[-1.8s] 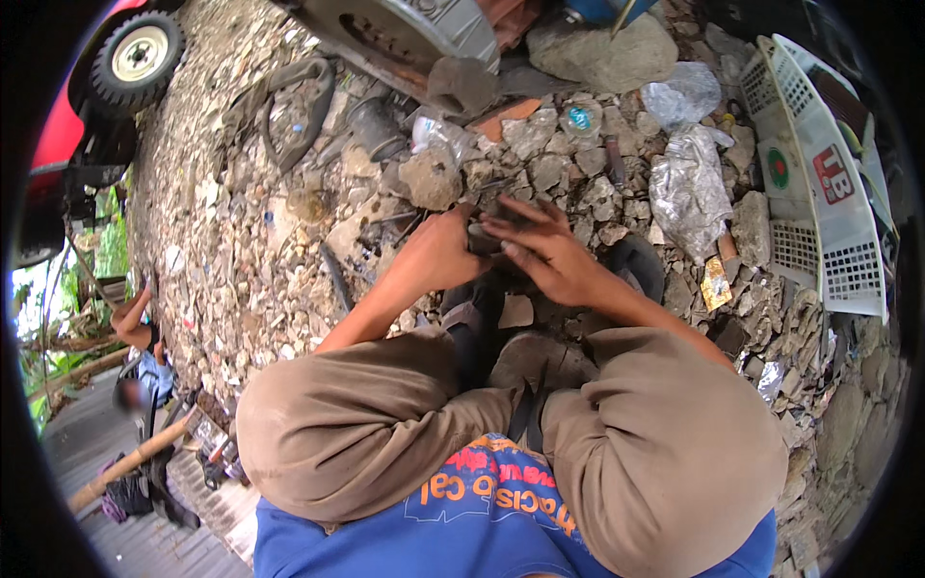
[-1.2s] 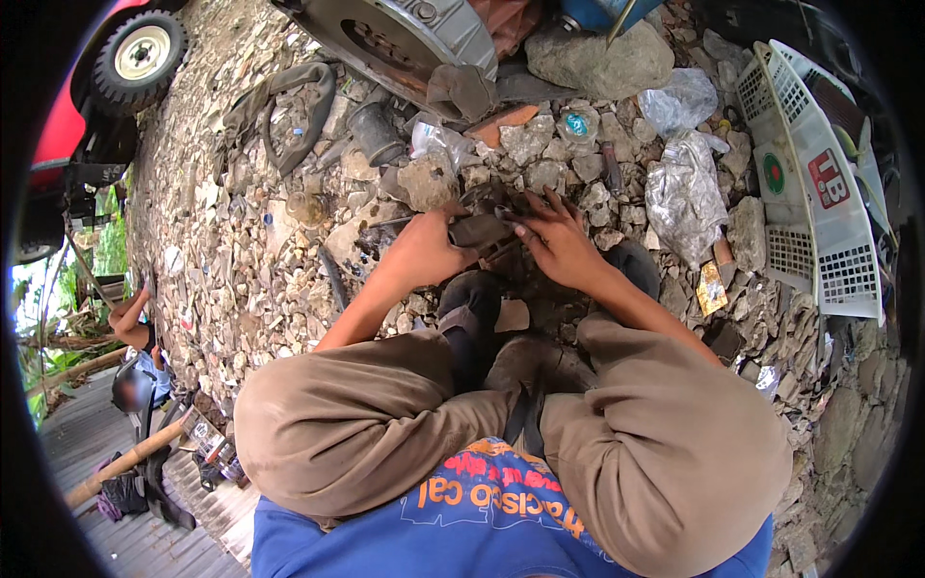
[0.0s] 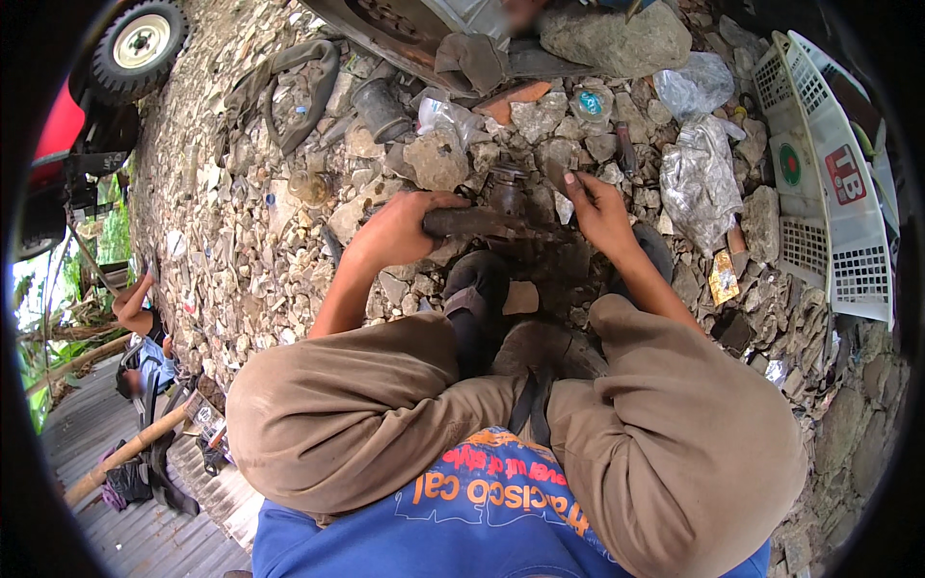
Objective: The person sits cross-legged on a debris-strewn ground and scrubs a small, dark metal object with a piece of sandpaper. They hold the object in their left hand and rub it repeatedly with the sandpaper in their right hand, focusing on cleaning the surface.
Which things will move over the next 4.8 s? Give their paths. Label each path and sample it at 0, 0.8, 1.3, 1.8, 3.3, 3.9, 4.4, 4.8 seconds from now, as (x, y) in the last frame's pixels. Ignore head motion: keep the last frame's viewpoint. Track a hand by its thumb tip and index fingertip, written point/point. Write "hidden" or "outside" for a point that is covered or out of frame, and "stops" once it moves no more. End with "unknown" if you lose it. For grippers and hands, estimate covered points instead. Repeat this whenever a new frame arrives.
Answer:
dark rusty metal part with pipe neck: (491, 227) (489, 224) (490, 221) (493, 201) (479, 193) (491, 191) (485, 192) (482, 191)
small piece of sandpaper: (559, 165) (496, 202) (499, 199) (568, 166) (511, 191) (521, 197) (511, 190) (500, 177)
left hand: (437, 235)/(467, 204) (491, 244)/(483, 211) (494, 242)/(476, 204) (476, 214)/(461, 180) (495, 215)/(492, 191) (500, 214)/(502, 191) (500, 213)/(499, 187) (497, 212)/(495, 187)
right hand: (567, 177)/(568, 185) (512, 229)/(491, 206) (515, 229)/(497, 208) (576, 170)/(574, 170) (510, 203)/(504, 173) (514, 224)/(503, 171) (499, 229)/(507, 167) (492, 217)/(506, 169)

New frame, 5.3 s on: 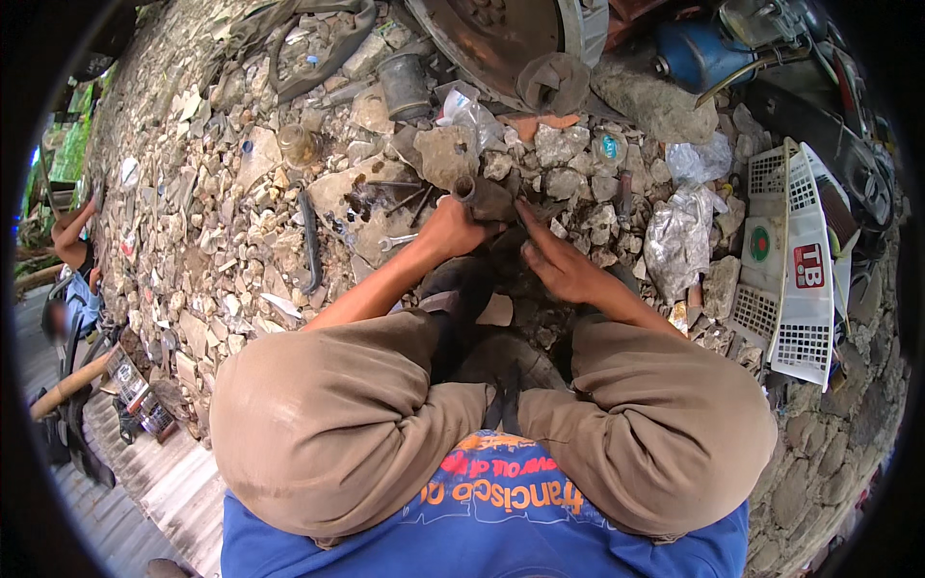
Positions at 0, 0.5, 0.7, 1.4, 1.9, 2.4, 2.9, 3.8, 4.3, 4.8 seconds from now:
small piece of sandpaper: (519, 201) (520, 197) (517, 196) (532, 205) (522, 197) (578, 210) (541, 190) (532, 193) (542, 204) (532, 189)
right hand: (522, 250)/(523, 201) (511, 259)/(522, 202) (513, 232)/(520, 189) (536, 220)/(530, 199) (527, 218)/(517, 187) (583, 220)/(577, 209) (538, 201)/(548, 186) (527, 201)/(531, 189) (532, 205)/(535, 197) (525, 192)/(530, 188)

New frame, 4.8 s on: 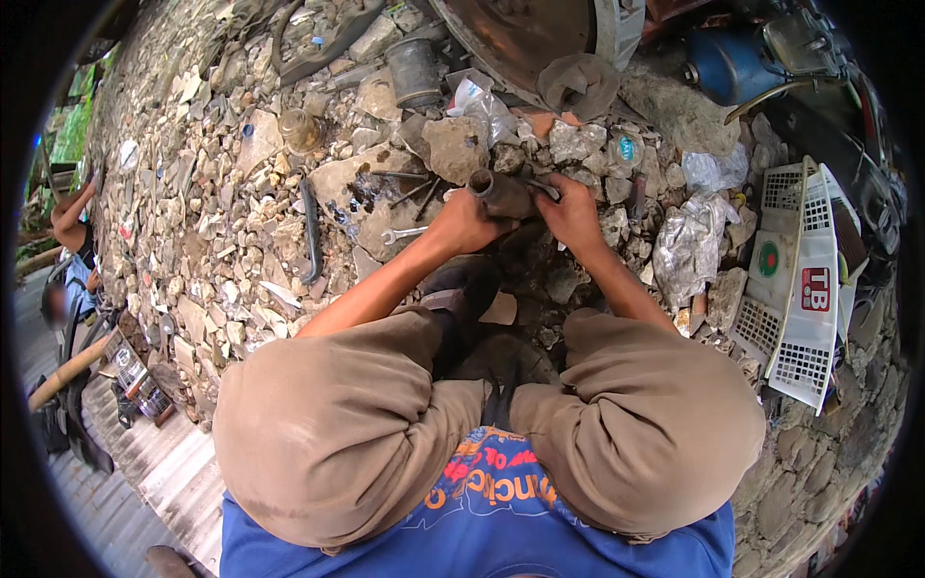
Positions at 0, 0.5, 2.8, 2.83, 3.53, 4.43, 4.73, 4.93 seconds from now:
small piece of sandpaper: (543, 188) (550, 204) (578, 167) (580, 169) (563, 191) (533, 188) (569, 211) (567, 193)
right hand: (536, 191)/(541, 186) (541, 201)/(547, 197) (576, 173)/(573, 168) (576, 176)/(574, 170) (553, 192)/(563, 188) (531, 194)/(538, 182) (553, 218)/(562, 209) (561, 196)/(570, 185)

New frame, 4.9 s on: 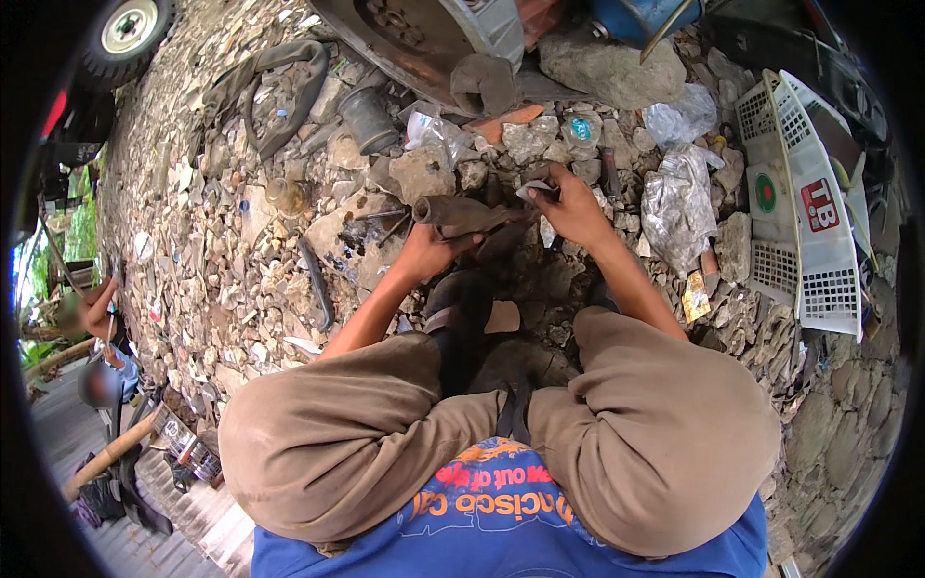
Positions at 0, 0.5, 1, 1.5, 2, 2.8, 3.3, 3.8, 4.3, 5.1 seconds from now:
small piece of sandpaper: (535, 189) (513, 206) (506, 206) (519, 201) (521, 198) (519, 200) (522, 197) (516, 202) (537, 215) (573, 199)
right hand: (529, 194)/(537, 181) (506, 225)/(502, 204) (511, 221)/(506, 200) (523, 222)/(515, 199) (523, 217)/(512, 195) (523, 219)/(511, 196) (523, 216)/(512, 196) (518, 222)/(507, 197) (546, 212)/(540, 211) (564, 210)/(566, 193)

